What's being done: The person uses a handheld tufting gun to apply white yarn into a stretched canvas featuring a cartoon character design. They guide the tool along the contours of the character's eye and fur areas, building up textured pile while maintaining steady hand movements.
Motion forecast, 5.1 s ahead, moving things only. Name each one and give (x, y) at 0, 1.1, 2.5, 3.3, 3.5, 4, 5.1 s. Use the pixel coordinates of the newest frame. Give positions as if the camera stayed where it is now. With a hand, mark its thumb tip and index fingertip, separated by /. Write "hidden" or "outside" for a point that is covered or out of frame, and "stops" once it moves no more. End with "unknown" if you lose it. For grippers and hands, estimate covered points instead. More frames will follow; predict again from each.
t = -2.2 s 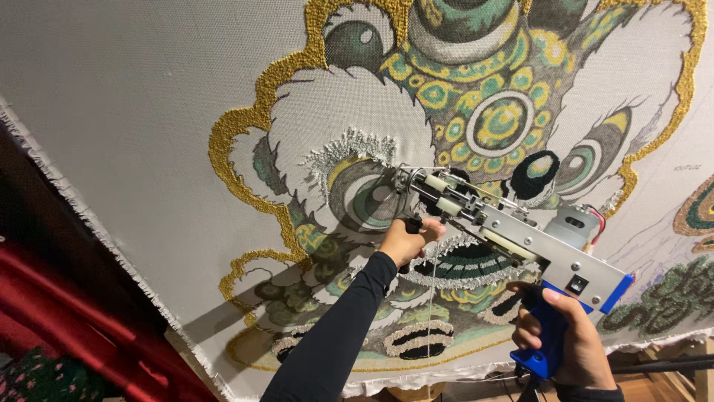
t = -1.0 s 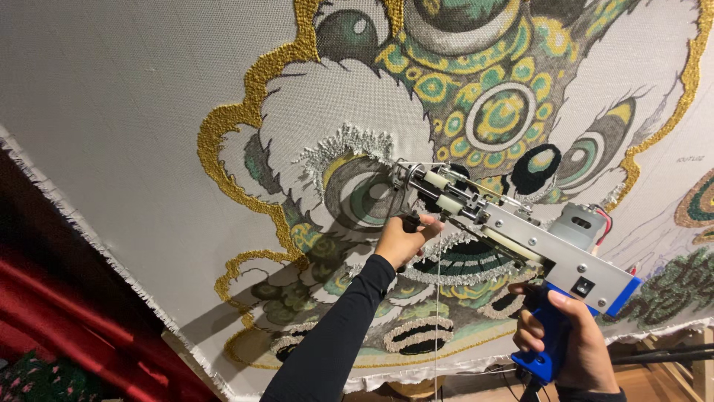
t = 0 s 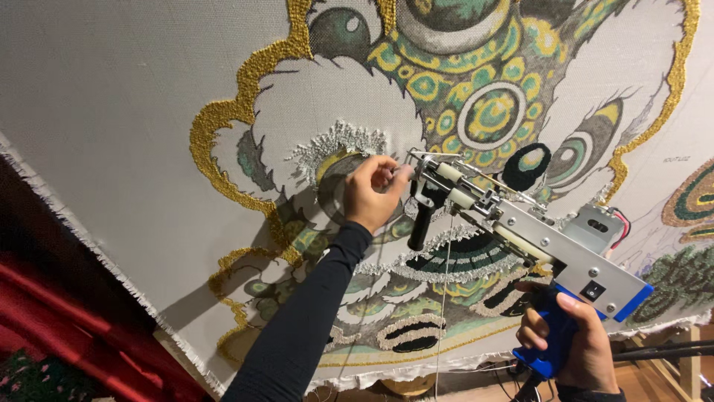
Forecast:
silver tufting gun with blue handle: (535, 239) (519, 246) (520, 242) (525, 243) (523, 245) (523, 242) (465, 221)
left hand: (406, 171)/(393, 171) (364, 151)/(357, 152) (434, 232)/(432, 216) (446, 239)/(432, 228) (445, 240)/(431, 227) (445, 235)/(432, 225) (414, 204)/(413, 202)
right hand: (564, 299)/(520, 289) (547, 306)/(504, 297) (561, 295)/(515, 293) (554, 298)/(516, 293) (552, 298)/(519, 295) (551, 296)/(516, 291) (499, 274)/(503, 242)

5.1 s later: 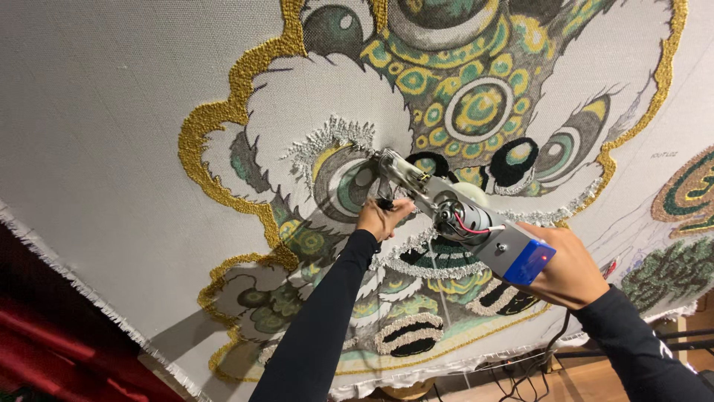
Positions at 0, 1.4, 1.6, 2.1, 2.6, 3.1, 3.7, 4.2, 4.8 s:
silver tufting gun with blue handle: (463, 221) (467, 222) (466, 221) (464, 223) (473, 219) (478, 217) (488, 209) (515, 216) (541, 240)
left hand: (411, 206)/(409, 204) (409, 203)/(400, 199) (407, 204)/(400, 199) (407, 202)/(400, 195) (405, 200)/(395, 196) (408, 197)/(395, 193) (411, 189)/(395, 183) (435, 201)/(437, 198) (446, 224)/(446, 229)
right hand: (500, 271)/(503, 240) (470, 272)/(476, 264) (468, 273)/(472, 264) (466, 269)/(469, 256) (467, 269)/(463, 276) (471, 258)/(463, 270) (482, 247)/(467, 261) (536, 265)/(505, 264) (568, 299)/(527, 285)

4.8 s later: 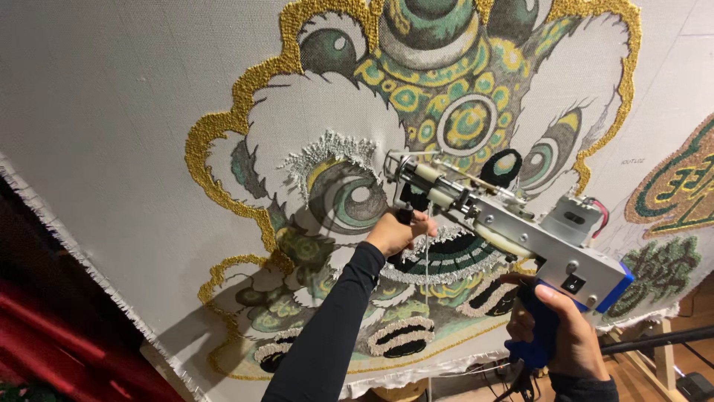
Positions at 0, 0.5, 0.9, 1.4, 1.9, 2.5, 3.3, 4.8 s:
silver tufting gun with blue handle: (519, 237) (501, 245) (492, 237) (456, 217) (449, 219) (452, 222) (444, 218) (466, 208)
left hand: (432, 225)/(432, 229) (428, 235)/(426, 237) (423, 231)/(421, 233) (392, 215)/(376, 218) (382, 207)/(371, 212) (378, 206)/(368, 210) (379, 202)/(366, 210) (382, 194)/(367, 195)
right hand: (542, 290)/(506, 280) (524, 292)/(495, 290) (511, 278)/(502, 295) (460, 257)/(468, 230) (453, 262)/(458, 242) (452, 263)/(455, 265) (447, 265)/(453, 260) (465, 242)/(453, 255)

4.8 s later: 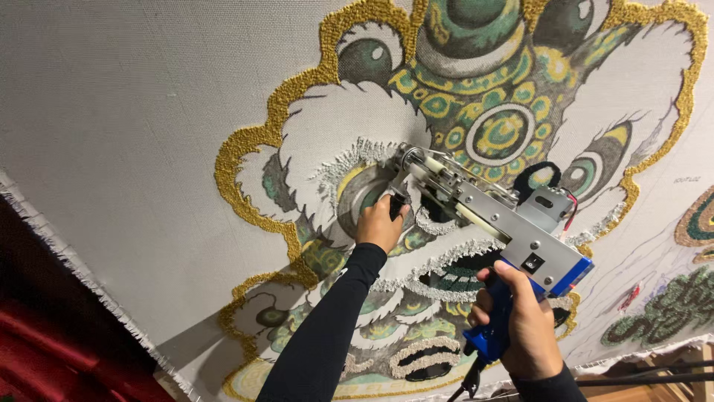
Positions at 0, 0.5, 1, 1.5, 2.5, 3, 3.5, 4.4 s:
silver tufting gun with blue handle: (500, 227) (533, 239) (553, 257) (531, 265) (488, 239) (496, 240) (502, 231) (564, 258)
left hand: (408, 207)/(392, 208) (453, 223)/(450, 218) (458, 241)/(459, 241) (453, 254)/(453, 253) (418, 217)/(418, 221) (419, 213)/(416, 219) (420, 204)/(415, 210) (467, 239)/(465, 240)
right hand: (503, 265)/(488, 277) (557, 291)/(515, 284) (586, 318)/(539, 305) (563, 322)/(524, 318) (487, 281)/(489, 296) (496, 279)/(492, 288) (504, 269)/(489, 281) (599, 319)/(549, 306)

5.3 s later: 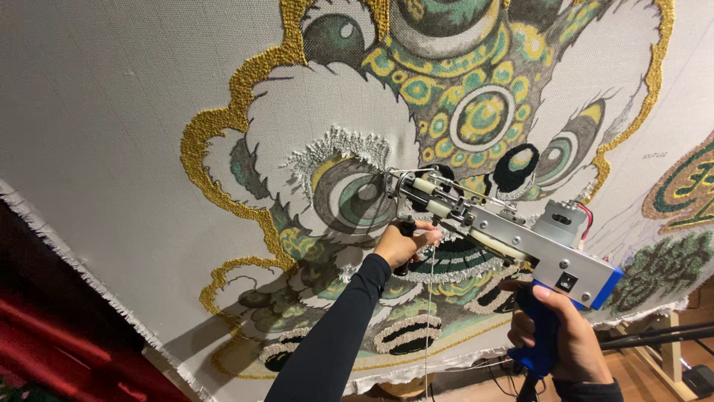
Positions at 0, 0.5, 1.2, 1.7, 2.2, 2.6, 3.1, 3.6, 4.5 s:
silver tufting gun with blue handle: (513, 240) (476, 224) (465, 222) (468, 218) (478, 217) (485, 213) (523, 223) (535, 242) (491, 228)
left hand: (437, 234)/(436, 234) (409, 206)/(401, 214) (404, 195)/(405, 193) (402, 191)/(403, 197) (402, 188)/(396, 197) (406, 188)/(401, 199) (439, 206)/(440, 210) (443, 228)/(445, 230) (421, 210)/(419, 216)
right hand: (538, 291)/(501, 287) (474, 274)/(470, 264) (463, 270)/(467, 267) (463, 266)/(463, 269) (469, 259)/(459, 270) (479, 253)/(460, 263) (546, 276)/(504, 269) (561, 296)/(519, 285) (490, 275)/(484, 269)

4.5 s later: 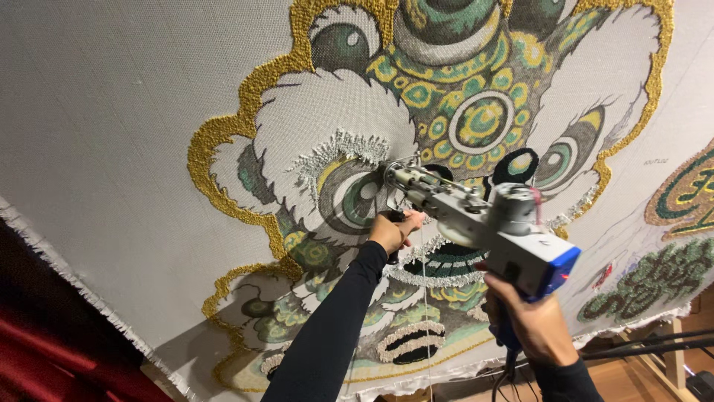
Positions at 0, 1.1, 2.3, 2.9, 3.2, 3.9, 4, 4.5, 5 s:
silver tufting gun with blue handle: (491, 234) (480, 224) (528, 248) (519, 248) (523, 257) (520, 260) (522, 259) (515, 252) (527, 263)
left hand: (421, 217)/(419, 223) (410, 202)/(408, 198) (436, 237)/(439, 239) (436, 241)/(428, 246) (441, 245)/(433, 249) (437, 251)/(428, 252) (438, 250)/(430, 250) (435, 242)/(428, 246) (444, 253)/(436, 255)
right hand: (491, 281)/(486, 276) (473, 265)/(474, 275) (557, 299)/(514, 292) (549, 299)/(510, 296) (555, 309)/(514, 305) (552, 310)/(513, 307) (555, 309)/(517, 307) (546, 301)/(506, 299) (560, 313)/(522, 313)

